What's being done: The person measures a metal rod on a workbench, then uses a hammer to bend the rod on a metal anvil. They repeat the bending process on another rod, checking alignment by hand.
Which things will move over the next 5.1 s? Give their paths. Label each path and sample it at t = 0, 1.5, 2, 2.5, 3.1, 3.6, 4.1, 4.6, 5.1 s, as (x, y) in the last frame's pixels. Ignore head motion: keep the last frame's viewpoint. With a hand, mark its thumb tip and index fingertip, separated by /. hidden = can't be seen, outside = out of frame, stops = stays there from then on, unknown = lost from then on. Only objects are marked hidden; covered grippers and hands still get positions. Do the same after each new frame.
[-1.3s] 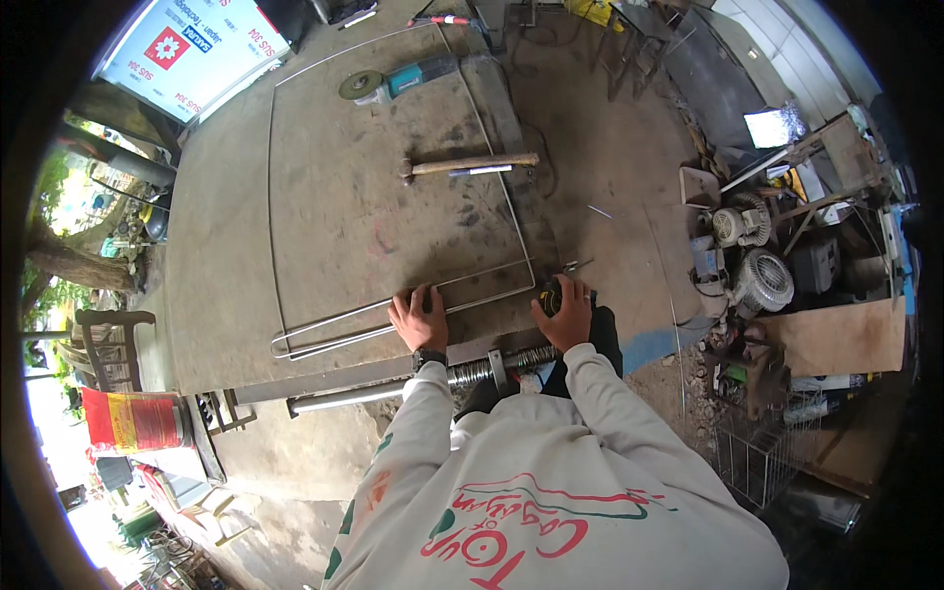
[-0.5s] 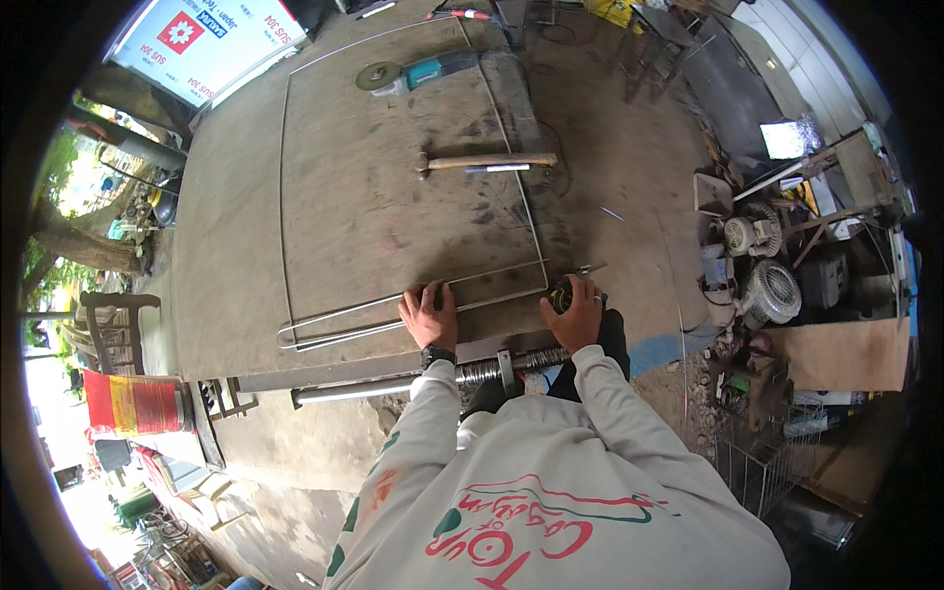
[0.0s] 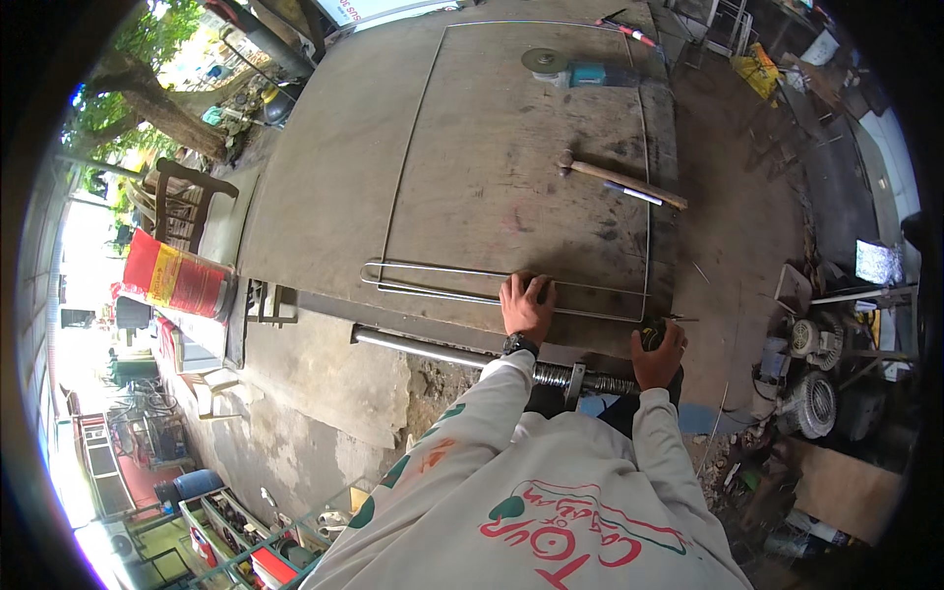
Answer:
thin U-bent metal rod: (519, 289) (519, 288) (519, 286) (519, 287) (531, 253) (527, 291) stops
left hand: (551, 287)/(546, 277) (551, 285)/(545, 276) (551, 285)/(545, 276) (550, 285)/(545, 277) (554, 263)/(563, 254) (552, 311)/(559, 301) (552, 303)/(554, 294) stops

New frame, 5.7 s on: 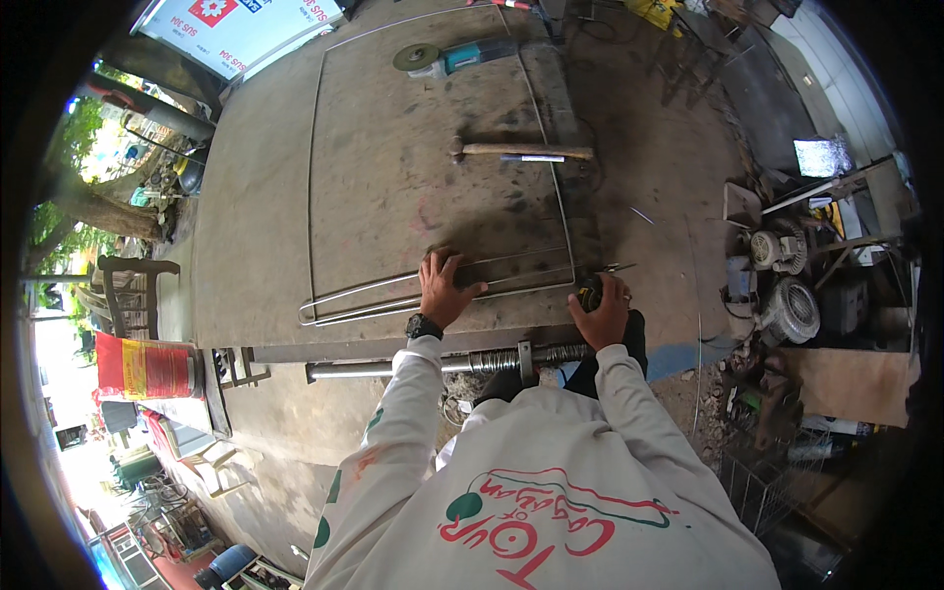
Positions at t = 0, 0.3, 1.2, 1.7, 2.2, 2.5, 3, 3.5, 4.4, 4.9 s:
black and yellow tape measure: (590, 294) (590, 293) (511, 202) (504, 203) stops
thin U-bent metal rod: (447, 283) (447, 287) (431, 284) (420, 295) (135, 415) (897, 358) (854, 434) (833, 470) (829, 456) (838, 378)
left hand: (483, 285)/(464, 256) (483, 291)/(465, 265) (381, 278)/(358, 278) (292, 309)/(290, 313) (123, 396)/(181, 416) (903, 368)/(887, 365) (863, 424)/(845, 433) (838, 474)/(822, 477) (845, 463)/(829, 475) (841, 382)/(838, 405)
right hand: (575, 297)/(601, 276) (576, 297)/(601, 275) (508, 215)/(509, 176) (611, 296)/(614, 278) (746, 345)/(749, 285) (906, 393)/(915, 364) (877, 444)/(859, 450) (848, 480)/(830, 481) (846, 467)/(835, 472) (862, 404)/(850, 397)

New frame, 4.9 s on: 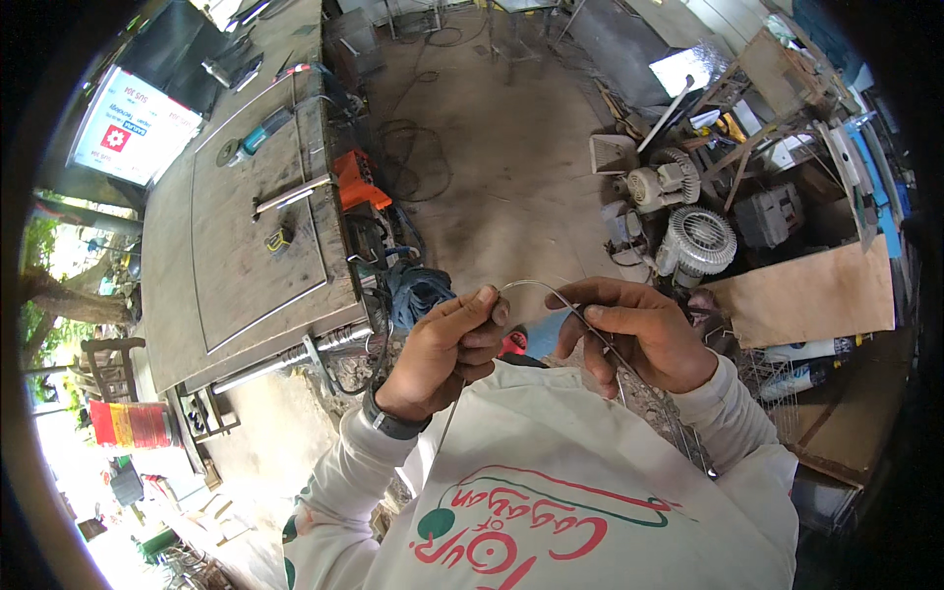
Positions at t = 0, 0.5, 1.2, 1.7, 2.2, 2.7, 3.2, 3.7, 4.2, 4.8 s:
thin U-bent metal rod: (531, 283) (523, 313) (535, 421) (538, 423) (531, 425) (533, 448) (551, 447) (418, 363) (242, 326) (144, 297)
wooden-handled ball-peen hammer: (289, 193) (289, 193) (289, 193) (289, 193) (289, 193) (289, 193) (289, 193) (289, 193) (290, 196) (311, 199)
left hand: (483, 287)/(501, 320) (481, 318)/(490, 352) (519, 423)/(520, 436) (510, 422)/(509, 437) (513, 427)/(511, 448) (521, 444)/(522, 460) (533, 444)/(530, 459) (391, 397)/(410, 399) (238, 438)/(249, 440) (228, 425)/(237, 422)
right hand: (596, 310)/(556, 305) (566, 315)/(550, 349) (528, 426)/(540, 432) (533, 425)/(546, 428) (523, 430)/(529, 436) (547, 445)/(545, 450) (559, 448)/(569, 449) (417, 367)/(416, 359) (321, 188)/(314, 162) (336, 224)/(356, 212)

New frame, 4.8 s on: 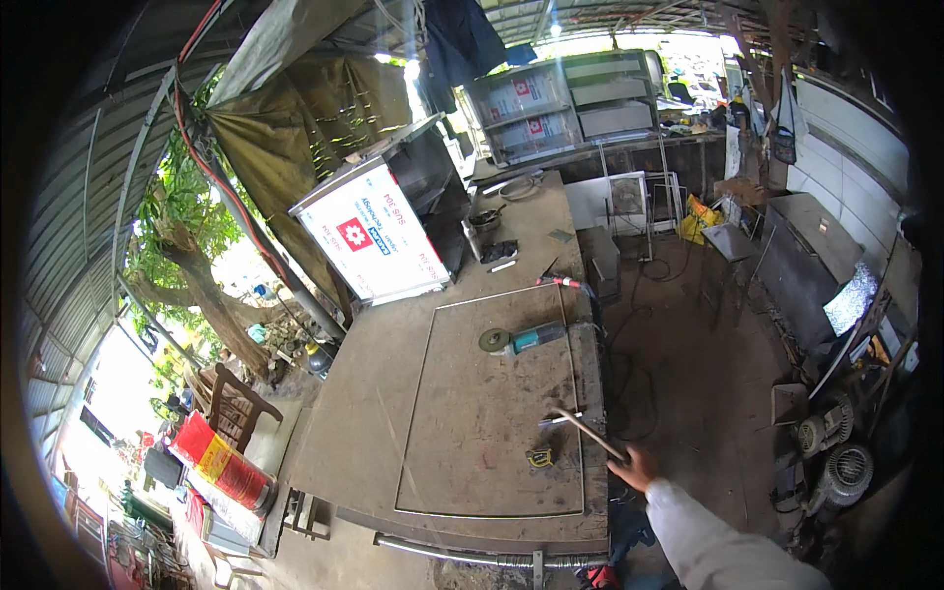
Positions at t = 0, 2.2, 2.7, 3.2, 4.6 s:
thin U-bent metal rod: (411, 457) (821, 565) (830, 553) (825, 543) (817, 566)
wooden-handled ball-peen hammer: (588, 432) hidden outside outside outside
left hand: outside (853, 513)/(846, 513) (846, 490)/(841, 491) (838, 470)/(833, 469) (829, 509)/(824, 511)

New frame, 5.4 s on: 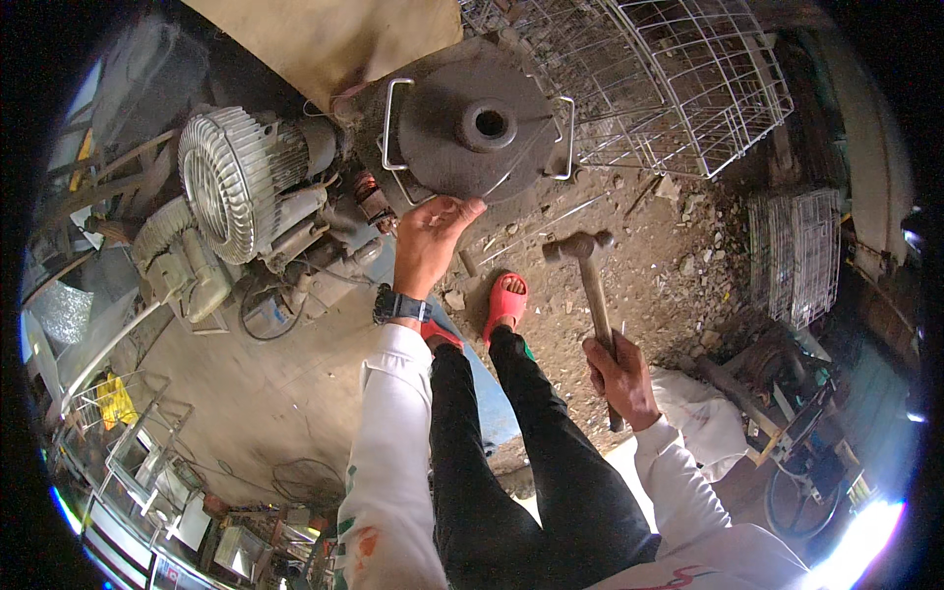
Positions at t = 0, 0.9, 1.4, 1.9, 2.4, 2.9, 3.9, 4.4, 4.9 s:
thin U-bent metal rod: (499, 183) (469, 173) (466, 197) (478, 202) (476, 188) (468, 179) (390, 368) (340, 480) outside
wooden-handled ball-peen hammer: (596, 302) (527, 228) (522, 229) (549, 228) (517, 229) (548, 215) (558, 240) (448, 159) (470, 164)
left hand: (481, 207)/(467, 216) (431, 211)/(433, 220) (444, 216)/(449, 220) (456, 221)/(457, 227) (446, 217)/(448, 222) (439, 221)/(441, 220) (307, 476)/(314, 478) (320, 541)/(333, 548) outside
right hand: (588, 342)/(593, 360) (542, 275)/(555, 267) (537, 278)/(546, 271) (560, 276)/(561, 277) (537, 271)/(544, 269) (556, 268)/(566, 265) (539, 307)/(542, 295) (473, 202)/(487, 180) unknown

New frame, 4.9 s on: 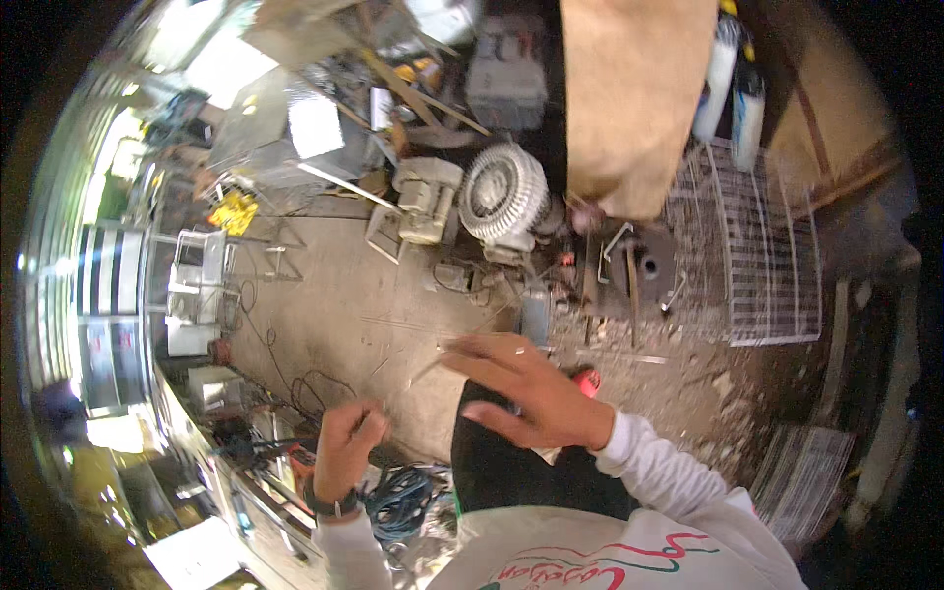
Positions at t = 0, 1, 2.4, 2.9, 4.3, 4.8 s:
thin U-bent metal rod: (417, 378) (556, 567) (539, 545) (492, 553) (526, 520) (430, 513)
left hand: (381, 410)/(381, 434) (543, 574)/(544, 565) (519, 568)/(526, 566) (486, 571)/(506, 560) (512, 541)/(535, 530) (509, 514)/(533, 503)
right hand: (478, 397)/(463, 347) (553, 589)/(559, 581) (562, 560)/(574, 554) (494, 573)/(521, 571) (537, 532)/(551, 529) (525, 498)/(556, 475)

